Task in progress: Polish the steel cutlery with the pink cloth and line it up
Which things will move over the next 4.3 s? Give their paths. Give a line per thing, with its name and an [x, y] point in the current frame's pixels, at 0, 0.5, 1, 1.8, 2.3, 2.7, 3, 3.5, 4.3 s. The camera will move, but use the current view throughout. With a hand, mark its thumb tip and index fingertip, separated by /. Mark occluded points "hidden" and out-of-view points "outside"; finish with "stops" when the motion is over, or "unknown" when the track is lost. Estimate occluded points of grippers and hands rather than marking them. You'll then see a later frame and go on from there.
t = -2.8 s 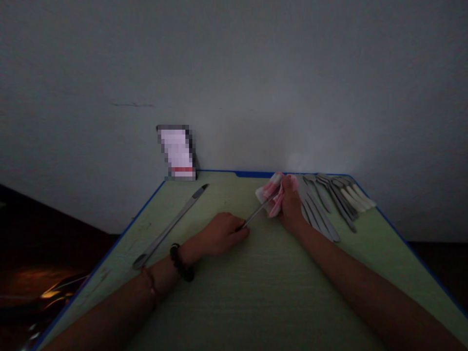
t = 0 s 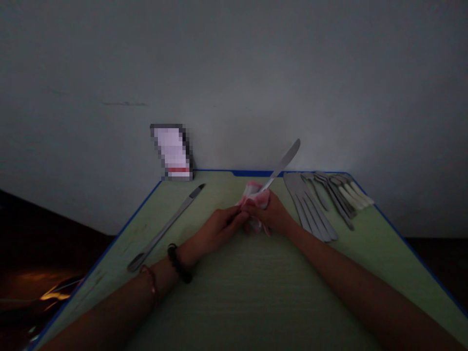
pink and white striped cloth: [255, 201] [258, 202] [260, 199] [254, 205] [261, 200] [254, 207] [255, 206] [259, 201] [243, 236]
steel table knife: [268, 184] [261, 196] [258, 202] [251, 207] [243, 219] [230, 235] [230, 235] [225, 220] [221, 195]
left hand: [248, 216]/[249, 228] [246, 218]/[241, 228] [248, 226]/[240, 234] [250, 227]/[243, 234] [243, 232]/[228, 241] [246, 231]/[235, 241] [242, 232]/[229, 240] [234, 220]/[223, 233] [241, 205]/[239, 211]
right hand: [244, 209]/[247, 201] [257, 189]/[251, 202] [263, 183]/[256, 199] [244, 201]/[244, 214] [268, 180]/[256, 194] [250, 195]/[244, 212] [254, 190]/[248, 206] [264, 184]/[262, 182] [239, 217]/[244, 220]

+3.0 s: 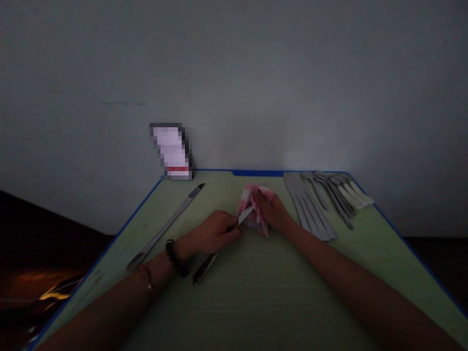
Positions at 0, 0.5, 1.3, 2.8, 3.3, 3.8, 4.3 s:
pink and white striped cloth: [254, 206] [259, 200] [242, 235] [242, 207] stops
steel table knife: [230, 234] [224, 219] [220, 195] [291, 208] [284, 203] stops
left hand: [241, 232]/[228, 240] [233, 220]/[223, 233] [240, 204]/[239, 210] [285, 231]/[301, 220] [294, 211]/[291, 193] [299, 211]/[295, 195] [300, 214]/[298, 195]
right hand: [254, 190]/[247, 205] [263, 183]/[261, 182] [238, 217]/[243, 219] [304, 205]/[305, 206] [303, 218]/[297, 203] [306, 216]/[300, 200] [305, 215]/[302, 200]

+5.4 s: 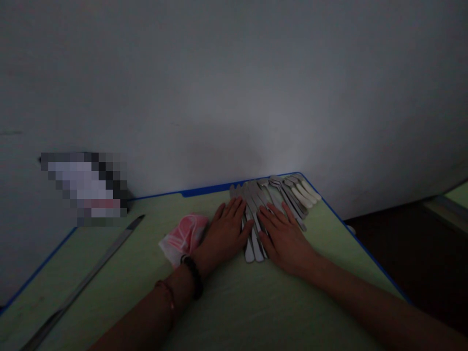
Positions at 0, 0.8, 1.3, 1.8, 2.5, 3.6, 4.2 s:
right hand: [261, 234]/[257, 215] [260, 235]/[253, 220] [259, 233]/[252, 223] [259, 232]/[256, 215] [259, 233]/[258, 215] [257, 235]/[259, 215] [259, 230]/[257, 210]

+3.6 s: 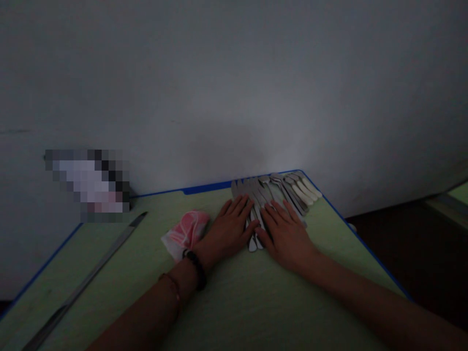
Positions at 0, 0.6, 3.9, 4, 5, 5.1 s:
steel table knife: [97, 268] [97, 268] [169, 267] [170, 267] [173, 251] [170, 255]
left hand: [257, 223]/[255, 203] [252, 224]/[251, 207] [170, 275]/[186, 260] [172, 276]/[185, 263] [168, 267]/[169, 257] [170, 268]/[168, 258]

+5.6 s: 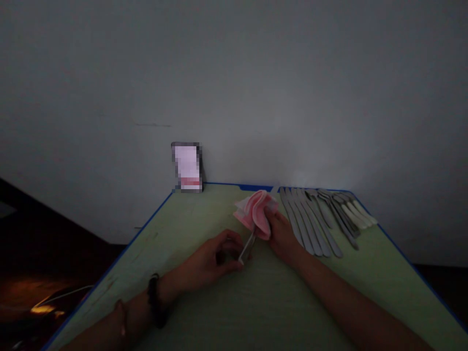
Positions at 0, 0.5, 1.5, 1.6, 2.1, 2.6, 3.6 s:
pink and white striped cloth: [256, 213] [248, 219] [243, 220] [242, 221] [249, 220] [256, 215] [268, 207]
steel table knife: [253, 235] [252, 223] [254, 223] [257, 222] [251, 233] [251, 227] [256, 235]
left hand: [242, 266]/[241, 250] [238, 241]/[232, 240] [240, 249]/[243, 259] [240, 249]/[242, 260] [241, 254]/[229, 273] [244, 252]/[237, 265] [241, 263]/[227, 277]
right hand: [264, 209]/[258, 213] [252, 221]/[249, 218] [236, 238]/[244, 229] [236, 237]/[244, 234] [250, 222]/[250, 239] unknown

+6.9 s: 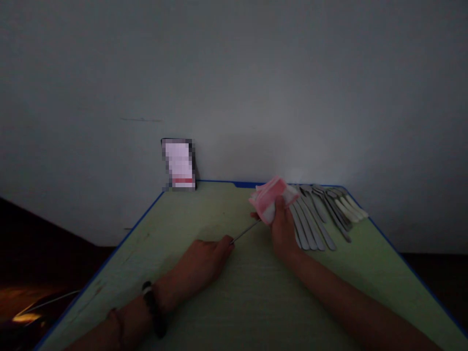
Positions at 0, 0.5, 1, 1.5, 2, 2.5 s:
pink and white striped cloth: [272, 199] [268, 199] [261, 205] [253, 216] [236, 233] [281, 197]
steel table knife: [253, 226] [251, 218] [250, 225] [252, 231] [250, 227] [264, 232]
left hand: [231, 249]/[229, 251] [229, 243]/[227, 249] [230, 246]/[229, 248] [236, 254]/[237, 254] [230, 255]/[228, 262] [240, 269]/[232, 275]
right hand: [282, 197]/[264, 199] [281, 193]/[271, 193] [275, 202]/[261, 205] [265, 209]/[254, 210] [245, 222]/[236, 228] [290, 181]/[279, 182]

